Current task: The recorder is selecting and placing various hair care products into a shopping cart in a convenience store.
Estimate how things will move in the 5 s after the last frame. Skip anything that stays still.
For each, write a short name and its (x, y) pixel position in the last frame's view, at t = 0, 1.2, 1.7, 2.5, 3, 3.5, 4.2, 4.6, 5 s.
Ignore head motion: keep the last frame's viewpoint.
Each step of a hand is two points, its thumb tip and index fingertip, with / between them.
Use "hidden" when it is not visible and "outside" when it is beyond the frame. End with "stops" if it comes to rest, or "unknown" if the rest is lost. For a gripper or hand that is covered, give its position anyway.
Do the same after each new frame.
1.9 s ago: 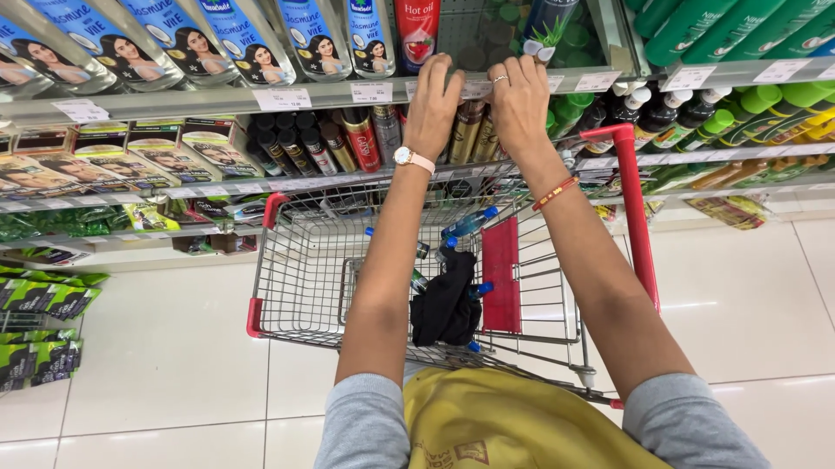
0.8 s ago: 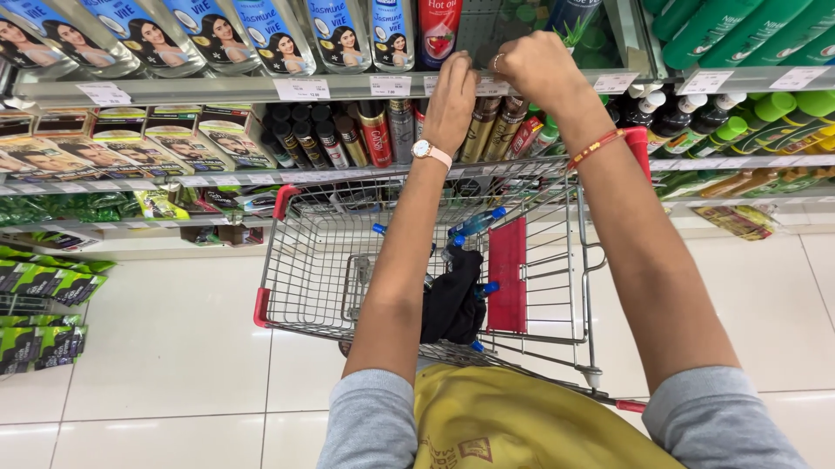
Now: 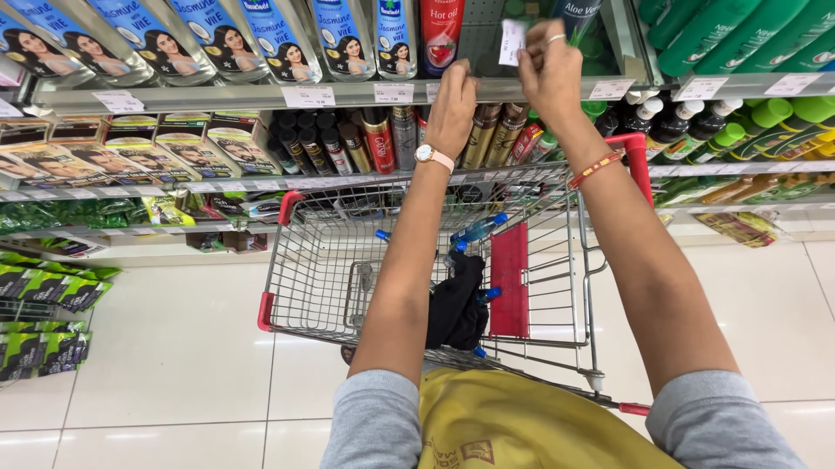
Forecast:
small white price tag: (511, 42) (489, 85) (487, 88) (506, 92) stops
dark aloe vera hair oil bottle: (577, 18) (577, 18) (577, 18) (567, 27) (545, 20) (527, 27) (524, 23) hidden hidden
left hand: (469, 91)/(470, 81) (470, 92)/(473, 80) (470, 93)/(474, 78) (510, 83)/(502, 65) (492, 91)/(490, 68) (504, 79)/(485, 36) (486, 83)/(486, 43) (480, 138)/(489, 105) (432, 271)/(437, 255)
right hand: (520, 45)/(527, 44) (491, 81)/(490, 75) (505, 96)/(499, 79) (540, 53)/(571, 15) (515, 62)/(540, 24) (501, 64)/(525, 25) (502, 70)/(527, 35) unknown

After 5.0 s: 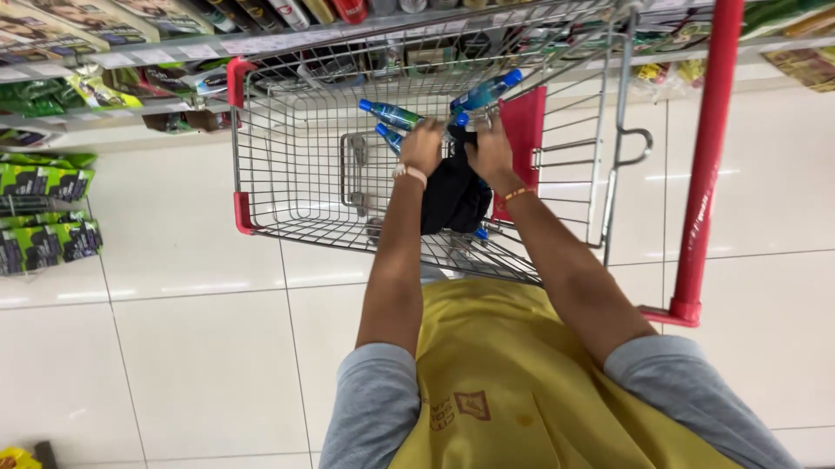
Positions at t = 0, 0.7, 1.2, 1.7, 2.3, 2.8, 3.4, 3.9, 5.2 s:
black cloth: (454, 193) (463, 169) (476, 98) (470, 193) (515, 185) (527, 138) (512, 194) (442, 156) (442, 156)
blue-capped aloe vera hair oil bottle: hidden hidden hidden (500, 128) (524, 73) (507, 201) (587, 47) (600, 50) (626, 96)
left hand: (437, 142)/(444, 122) (468, 121)/(467, 118) (487, 108)/(492, 88) (517, 71)/(515, 60) (560, 120)/(541, 71) (538, 199)/(553, 180) (563, 96)/(535, 78) (575, 118)/(561, 70) (605, 174)/(580, 82)
right hand: (467, 147)/(478, 119) (482, 160)/(493, 157) (462, 143)/(476, 108) (497, 191)/(525, 103) (566, 85)/(559, 93) (663, 52)/(626, 72) (583, 105)/(563, 127) (593, 117)/(591, 82) (570, 142)/(607, 102)

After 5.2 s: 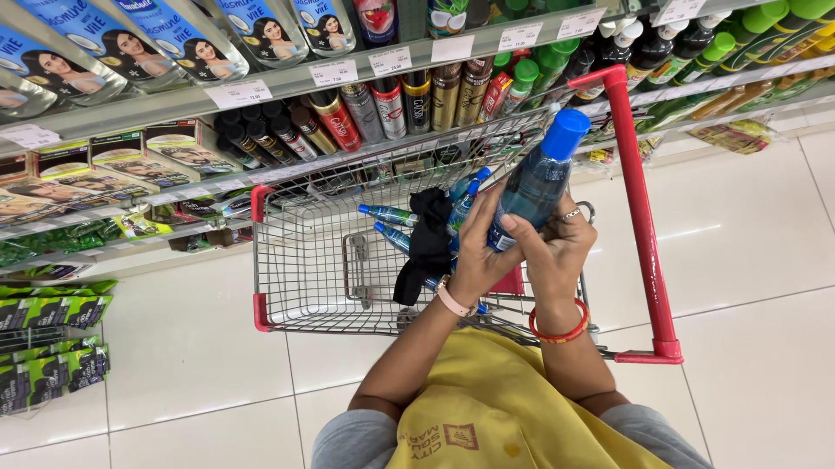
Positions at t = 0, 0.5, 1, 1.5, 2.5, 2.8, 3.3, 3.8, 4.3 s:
blue-capped aloe vera hair oil bottle: (535, 182) (539, 205) (530, 187) (523, 175) (506, 170) (504, 174) (505, 168) (462, 79) (423, 8)
left hand: (536, 236)/(504, 177) (517, 235)/(514, 185) (529, 222)/(500, 186) (518, 211)/(497, 190) (523, 217)/(470, 180) (523, 220)/(463, 182) (522, 214)/(461, 179) (482, 131)/(449, 111) (463, 56)/(426, 26)
right hand: (506, 216)/(524, 187) (530, 214)/(536, 201) (554, 198)/(532, 195) (559, 190)/(523, 186) (547, 172)/(511, 173) (535, 167)/(494, 176) (539, 163)/(497, 168) (510, 86)/(479, 100) (468, 10)/(474, 7)

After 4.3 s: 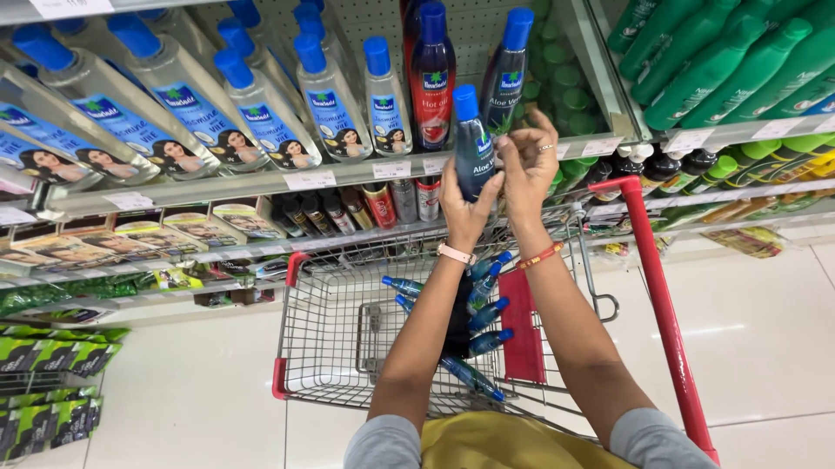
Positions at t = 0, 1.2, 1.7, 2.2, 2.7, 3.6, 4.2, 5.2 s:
small white price tag: (488, 167) (488, 167) (488, 167) (488, 167) (488, 167) (488, 167) (490, 158) (499, 134)
dark aloe vera hair oil bottle: (506, 78) (574, 85) (570, 93) stops
blue-capped aloe vera hair oil bottle: (474, 146) (496, 87) (502, 82) (503, 88) (493, 99) stops
left hand: (501, 176)/(470, 150) (516, 109)/(488, 81) (515, 107)/(494, 61) (519, 114)/(488, 66) (495, 151)/(478, 102) (481, 164)/(480, 151) stops
right hand: (505, 139)/(510, 137) (547, 125)/(588, 109) (494, 146)/(524, 105) (500, 143)/(520, 108) (500, 157)/(510, 139) (507, 162)/(510, 150) (499, 155)/(491, 147) (517, 145)/(506, 131)

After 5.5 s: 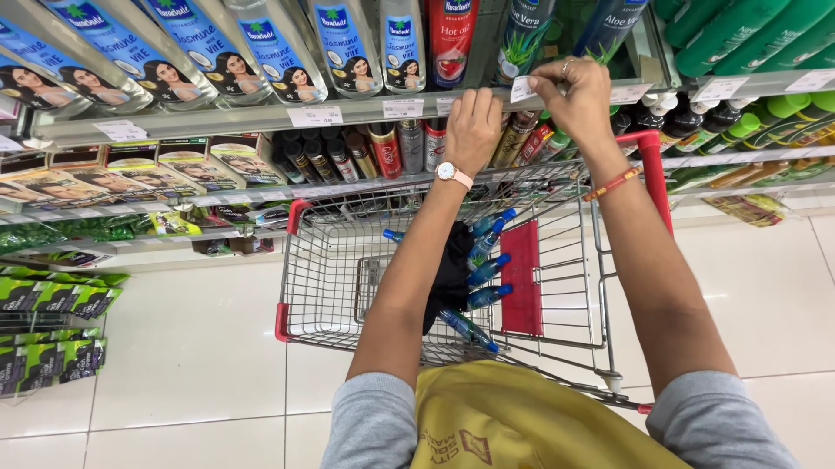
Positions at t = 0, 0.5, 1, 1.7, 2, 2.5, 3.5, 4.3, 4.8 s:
small white price tag: (523, 89) (513, 89) (509, 99) (513, 101) (510, 103) (515, 101) (511, 100) hidden hidden
blue-capped aloe vera hair oil bottle: (524, 31) (524, 31) (524, 31) (524, 31) (524, 31) (524, 31) (524, 31) (531, 17) (531, 14)
left hand: (495, 112)/(496, 102) (495, 110)/(496, 100) (494, 111)/(495, 99) (495, 110)/(496, 101) (493, 111)/(494, 103) (492, 111)/(494, 100) (496, 99)/(496, 96) (502, 95)/(487, 26) (507, 91)/(490, 25)
right hand: (533, 81)/(534, 75) (518, 83)/(520, 71) (512, 96)/(513, 79) (515, 89)/(516, 80) (518, 99)/(510, 91) (525, 96)/(514, 89) (513, 90)/(519, 81) (498, 65)/(540, 22) (499, 68)/(529, 35)

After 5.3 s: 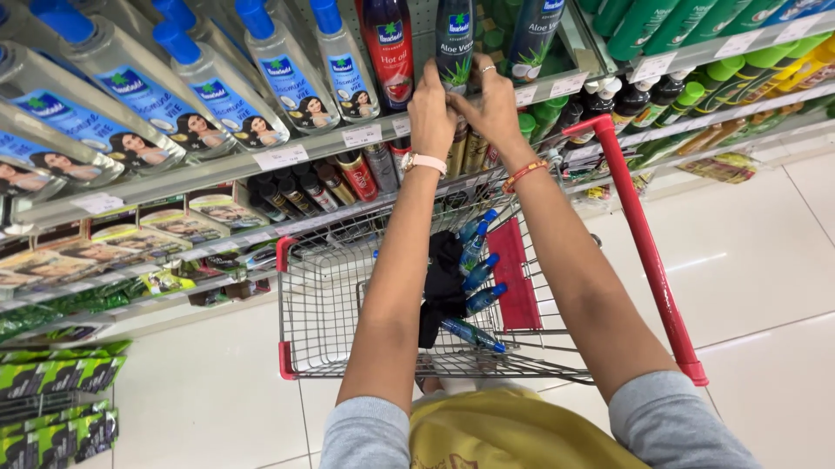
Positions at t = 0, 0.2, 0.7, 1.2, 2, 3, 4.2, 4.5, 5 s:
dark aloe vera hair oil bottle: (536, 34) (536, 34) (536, 34) (557, 9) (559, 12) hidden (565, 79) stops
black cloth: (442, 281) (442, 281) (442, 281) (442, 281) (442, 281) (442, 281) (513, 304) (502, 270) (492, 290)
blue-capped aloe vera hair oil bottle: (454, 42) (456, 38) (454, 42) (467, 17) (471, 20) hidden (473, 78) stops
blue-capped aloe vera hair oil bottle: (484, 298) (484, 298) (484, 298) (484, 298) (484, 298) (484, 298) (490, 267) (502, 260) (517, 308)
left hand: (444, 101)/(431, 56) (444, 96)/(431, 54) (465, 106)/(431, 56) (489, 69)/(440, 44) (490, 64)/(443, 47) (452, 323)/(438, 301) (494, 284)/(484, 265) (498, 282)/(492, 263) (510, 351)/(509, 313)
right hand: (447, 94)/(468, 55) (448, 92)/(468, 51) (507, 89)/(547, 63) (518, 59)/(563, 24) (512, 68)/(559, 29) (461, 332)/(462, 321) (538, 288)/(533, 301) (513, 285)/(515, 252) (545, 224)/(541, 200)

